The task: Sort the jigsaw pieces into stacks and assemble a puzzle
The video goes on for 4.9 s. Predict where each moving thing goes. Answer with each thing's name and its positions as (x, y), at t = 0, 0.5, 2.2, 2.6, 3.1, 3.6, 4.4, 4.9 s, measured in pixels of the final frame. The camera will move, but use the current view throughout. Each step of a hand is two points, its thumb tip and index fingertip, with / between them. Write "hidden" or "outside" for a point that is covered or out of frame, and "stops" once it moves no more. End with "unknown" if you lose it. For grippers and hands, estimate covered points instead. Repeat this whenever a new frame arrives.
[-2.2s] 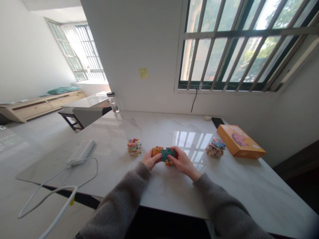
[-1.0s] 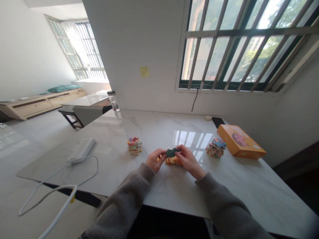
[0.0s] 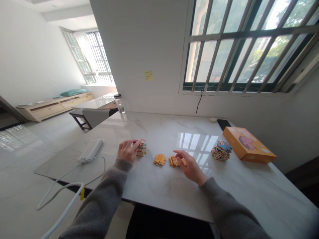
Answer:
stack of jigsaw pieces with pink-red top: (141, 149) (141, 149) (129, 142) (128, 142) (130, 143) (132, 143) (129, 142) (129, 142)
left hand: (136, 147)/(141, 142) (147, 147)/(146, 139) (122, 140)/(126, 139) (124, 142)/(122, 137) (134, 136)/(134, 133) (136, 137)/(137, 133) (164, 162)/(164, 153) (159, 155)/(161, 148)
right hand: (178, 158)/(173, 153) (179, 157)/(174, 152) (133, 145)/(131, 146) (134, 148)/(134, 146) (155, 157)/(156, 145) (189, 147)/(187, 140) (178, 161)/(174, 155) (175, 157)/(170, 155)

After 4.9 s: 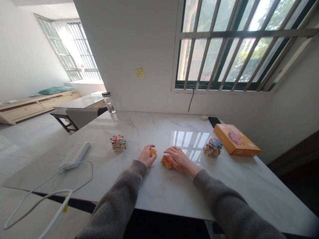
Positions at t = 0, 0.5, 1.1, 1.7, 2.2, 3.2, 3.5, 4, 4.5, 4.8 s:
small bunch of orange-backed jigsaw pieces: (153, 153) (159, 154) (170, 161) hidden hidden hidden hidden hidden hidden hidden
large pile of orange-backed jigsaw pieces: (167, 161) (168, 165) (176, 163) (177, 159) (171, 158) (171, 158) (171, 157) (170, 157) (169, 153) (168, 150)
left hand: (153, 155)/(155, 148) (158, 155)/(162, 148) (176, 167)/(171, 148) (173, 164)/(174, 149) (172, 169)/(172, 149) (168, 162)/(170, 151) (170, 163)/(170, 153) (170, 161)/(167, 157) (165, 158)/(164, 153) (165, 153)/(163, 151)
right hand: (168, 157)/(163, 155) (168, 155)/(166, 156) (179, 146)/(175, 144) (183, 144)/(180, 144) (178, 148)/(172, 147) (174, 152)/(169, 148) (169, 163)/(167, 148) (172, 162)/(168, 148) (174, 156)/(171, 146) (175, 154)/(171, 144)

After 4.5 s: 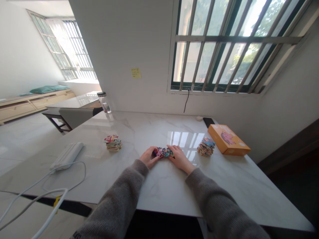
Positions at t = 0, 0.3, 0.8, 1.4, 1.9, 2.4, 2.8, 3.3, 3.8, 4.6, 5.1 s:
purple-pink jigsaw piece: hidden hidden hidden (161, 153) (167, 157) (165, 160) (166, 163) (167, 163) stops
green and blue jigsaw piece: hidden hidden hidden hidden hidden hidden hidden hidden hidden (150, 150) (164, 156)
left hand: (160, 157)/(158, 153) (159, 153)/(158, 151) (160, 152)/(158, 150) (158, 156)/(162, 152) (161, 159)/(168, 158) (165, 165)/(168, 155) (166, 170)/(168, 160) (164, 162)/(167, 156) (166, 169)/(168, 163) (150, 154)/(151, 148) (162, 165)/(163, 159)
right hand: (169, 156)/(165, 146) (170, 154)/(166, 144) (162, 154)/(163, 144) (169, 147)/(168, 140) (168, 155)/(166, 146) (167, 157)/(170, 159) (174, 155)/(171, 154) (175, 155)/(171, 155) (179, 151)/(175, 148) (177, 152)/(174, 149) (166, 157)/(164, 149)

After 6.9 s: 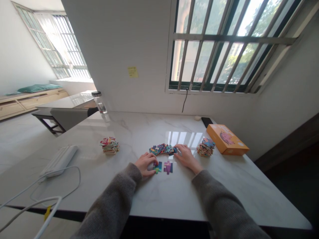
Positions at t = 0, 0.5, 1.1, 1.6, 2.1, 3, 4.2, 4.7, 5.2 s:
large pile of orange-backed jigsaw pieces: (162, 149) (162, 149) (162, 149) (162, 149) (162, 149) (155, 148) stops
blue jigsaw piece: (176, 149) (179, 145) (163, 156) (177, 158) (179, 153) (183, 158) hidden (179, 151) (179, 151)
teal jigsaw piece with orange stripe: hidden hidden hidden hidden hidden (146, 151) (159, 155) (166, 157) (164, 158)
left hand: (154, 170)/(157, 165) (156, 160)/(158, 157) (163, 162)/(163, 151) (157, 160)/(160, 160) (150, 154)/(152, 152) (146, 153)/(148, 146) (161, 160)/(160, 151) (162, 160)/(164, 154) (159, 158)/(164, 153)
right hand: (176, 153)/(174, 149) (179, 149)/(179, 144) (166, 156)/(165, 147) (176, 153)/(175, 154) (178, 154)/(176, 152) (183, 163)/(179, 155) (175, 152)/(170, 149) (168, 154)/(167, 152) (165, 159)/(168, 156)

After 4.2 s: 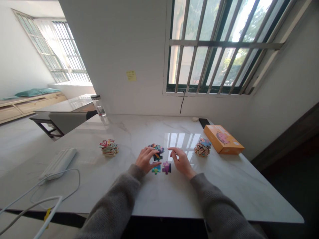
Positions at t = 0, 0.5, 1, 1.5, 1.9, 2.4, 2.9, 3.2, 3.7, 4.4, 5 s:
teal jigsaw piece with orange stripe: (158, 156) (163, 157) (162, 158) (164, 158) (164, 158) (164, 159) (164, 159) (162, 159) (163, 157) (170, 151) (161, 150)
left hand: (159, 161)/(158, 152) (160, 161)/(162, 155) (157, 158)/(163, 153) (162, 163)/(162, 156) (160, 160)/(162, 156) (161, 163)/(161, 155) (163, 165)/(163, 160) (161, 164)/(162, 159) (160, 162)/(161, 157) (168, 154)/(170, 152) (159, 153)/(162, 149)
right hand: (173, 152)/(168, 150) (166, 154)/(165, 153) (163, 159)/(166, 157) (164, 157)/(163, 151) (165, 158)/(169, 156) (167, 156)/(166, 154) (166, 157)/(165, 156) (174, 152)/(172, 149) (179, 155)/(176, 150) (178, 156)/(176, 154) (180, 153)/(177, 152)

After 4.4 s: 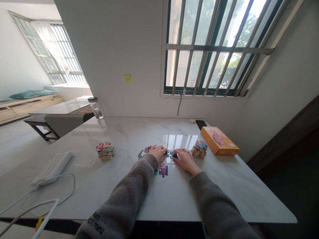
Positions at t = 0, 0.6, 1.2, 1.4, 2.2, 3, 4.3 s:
large pile of orange-backed jigsaw pieces: (147, 151) (147, 151) (144, 153) (147, 152) (144, 156) (136, 155) (129, 159)
teal jigsaw piece with orange stripe: (167, 153) (158, 152) hidden hidden hidden (162, 152) (162, 152)
turquoise and yellow jigsaw piece: hidden hidden hidden hidden hidden (148, 154) (159, 159)
left hand: (165, 156)/(167, 154) (156, 155)/(159, 152) (146, 159)/(145, 148) (149, 159)/(147, 146) (143, 162)/(146, 154) (141, 156)/(139, 149) (157, 160)/(156, 155)
right hand: (175, 158)/(174, 156) (177, 155)/(174, 154) (159, 156)/(158, 152) (164, 154)/(162, 151) (160, 155)/(157, 153) (145, 159)/(149, 152) (159, 159)/(159, 157)

